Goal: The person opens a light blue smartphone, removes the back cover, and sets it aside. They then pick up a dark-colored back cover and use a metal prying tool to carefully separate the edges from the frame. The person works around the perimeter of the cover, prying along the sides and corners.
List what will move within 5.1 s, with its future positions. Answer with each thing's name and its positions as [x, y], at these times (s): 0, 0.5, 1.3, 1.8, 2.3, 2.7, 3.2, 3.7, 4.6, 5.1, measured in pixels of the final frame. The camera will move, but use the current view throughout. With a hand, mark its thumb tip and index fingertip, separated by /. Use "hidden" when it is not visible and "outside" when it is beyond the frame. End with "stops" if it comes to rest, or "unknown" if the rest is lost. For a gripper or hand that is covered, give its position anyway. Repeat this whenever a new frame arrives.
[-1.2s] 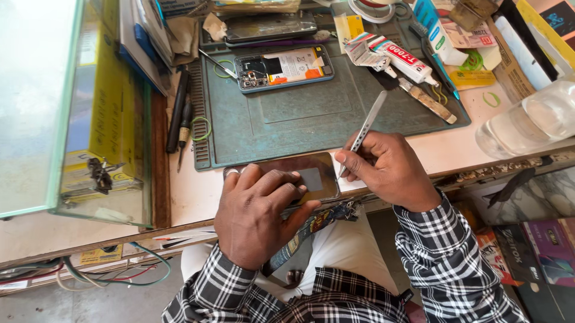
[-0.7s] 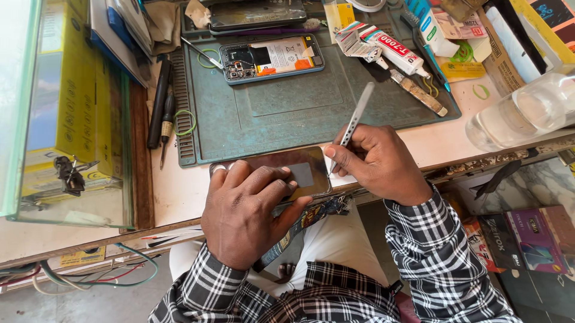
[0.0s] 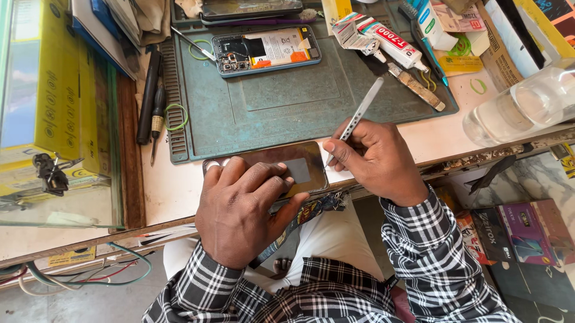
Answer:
perforated metal tweezers: [355, 120] [358, 119] [352, 122] [353, 121] [372, 120] [369, 138] [358, 180] [395, 126] [360, 126] [365, 126]
left hand: [305, 198]/[286, 182] [304, 198]/[287, 182] [305, 198]/[287, 184] [306, 199]/[287, 183] [305, 198]/[285, 183] [306, 201]/[286, 181] [297, 209]/[298, 197] [308, 222]/[307, 191] [301, 199]/[301, 186] [299, 199]/[300, 186]
right hand: [329, 144]/[331, 151] [330, 143]/[333, 150] [328, 151]/[331, 156] [329, 150]/[331, 156] [350, 143]/[349, 152] [340, 163]/[338, 159] [332, 208]/[323, 189] [371, 135]/[361, 152] [331, 144]/[333, 155] [333, 142]/[333, 152]

